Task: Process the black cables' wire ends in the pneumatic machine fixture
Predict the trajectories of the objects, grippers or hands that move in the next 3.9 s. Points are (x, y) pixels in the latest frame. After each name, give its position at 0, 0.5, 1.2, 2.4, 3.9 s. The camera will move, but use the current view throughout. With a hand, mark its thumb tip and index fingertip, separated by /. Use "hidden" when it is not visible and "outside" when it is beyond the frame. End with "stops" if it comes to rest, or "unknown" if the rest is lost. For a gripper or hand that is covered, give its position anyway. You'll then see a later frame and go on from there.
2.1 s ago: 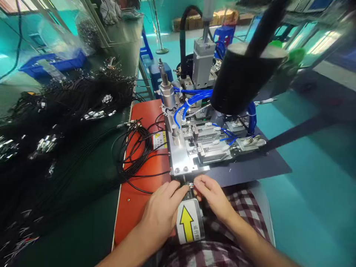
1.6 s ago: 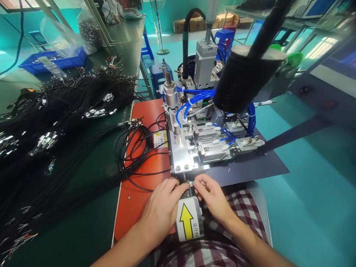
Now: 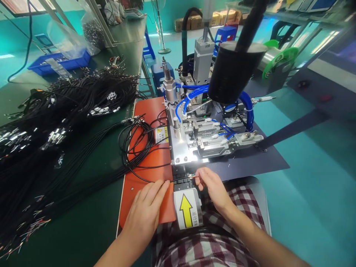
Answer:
black cable with stripped wire ends: (132, 173) (133, 174) (133, 173) (132, 173) (136, 166)
right hand: (199, 167)/(197, 178) (211, 172)/(208, 181) (191, 173)/(199, 179) (193, 172)/(199, 180) (219, 190)/(223, 201)

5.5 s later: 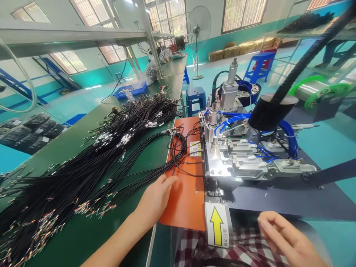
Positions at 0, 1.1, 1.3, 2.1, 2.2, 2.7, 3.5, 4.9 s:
black cable with stripped wire ends: (169, 170) (178, 179) (177, 177) (178, 177) (177, 178) (180, 177) (179, 177) hidden
left hand: (169, 185)/(178, 183) (222, 233)/(229, 239) (220, 209)/(224, 217) (223, 208)/(218, 213) (222, 208)/(217, 213) (225, 204)/(221, 206) (223, 196)/(226, 203) unknown
right hand: (253, 223)/(257, 225) (233, 244)/(232, 248) (234, 220)/(231, 217) (234, 198)/(234, 205) (229, 197)/(233, 206) (226, 200)/(231, 213) (224, 206)/(229, 218) unknown

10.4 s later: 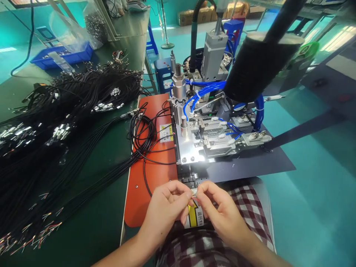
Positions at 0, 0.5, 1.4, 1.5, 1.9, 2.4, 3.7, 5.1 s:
left hand: (194, 188)/(191, 198) (194, 194)/(191, 197) (196, 199)/(191, 199) (196, 200)/(191, 199) (198, 203)/(193, 200) (196, 200)/(195, 205) (192, 195)/(200, 193) (186, 182)/(193, 177)
right hand: (198, 193)/(200, 204) (200, 188)/(199, 200) (198, 197)/(200, 205) (199, 197)/(201, 206) (198, 197)/(202, 207) (201, 189)/(202, 199) (199, 183)/(203, 192) (199, 171)/(203, 180)

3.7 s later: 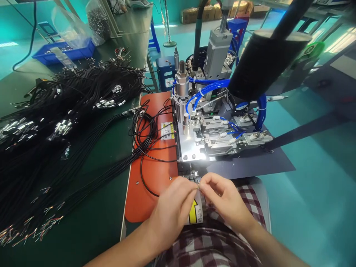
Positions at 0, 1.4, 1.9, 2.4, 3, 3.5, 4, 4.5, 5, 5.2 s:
left hand: (192, 192)/(199, 190) (186, 179)/(193, 175) (186, 179)/(193, 175) (187, 179)/(193, 176) (188, 181)/(193, 176) (186, 179)/(193, 176) (185, 179)/(193, 176) (183, 180)/(193, 176) (186, 181)/(193, 177) (187, 181)/(193, 176)
right hand: (200, 180)/(203, 189) (199, 169)/(203, 178) (199, 171)/(204, 179) (200, 172)/(203, 178) (199, 170)/(203, 178) (199, 170)/(203, 179) (202, 169)/(202, 178) (199, 170)/(202, 176) stops

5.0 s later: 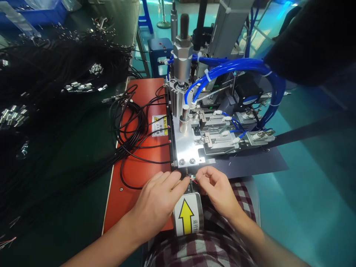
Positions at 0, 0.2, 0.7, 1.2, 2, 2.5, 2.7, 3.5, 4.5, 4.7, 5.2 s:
left hand: (181, 188)/(188, 180) (181, 187)/(188, 180) (178, 185)/(187, 180) (177, 185)/(186, 180) (177, 184)/(186, 180) (177, 184)/(186, 179) (176, 185)/(186, 179) (176, 185)/(187, 178) (173, 187)/(188, 180) (175, 189)/(188, 182) (178, 189)/(188, 178)

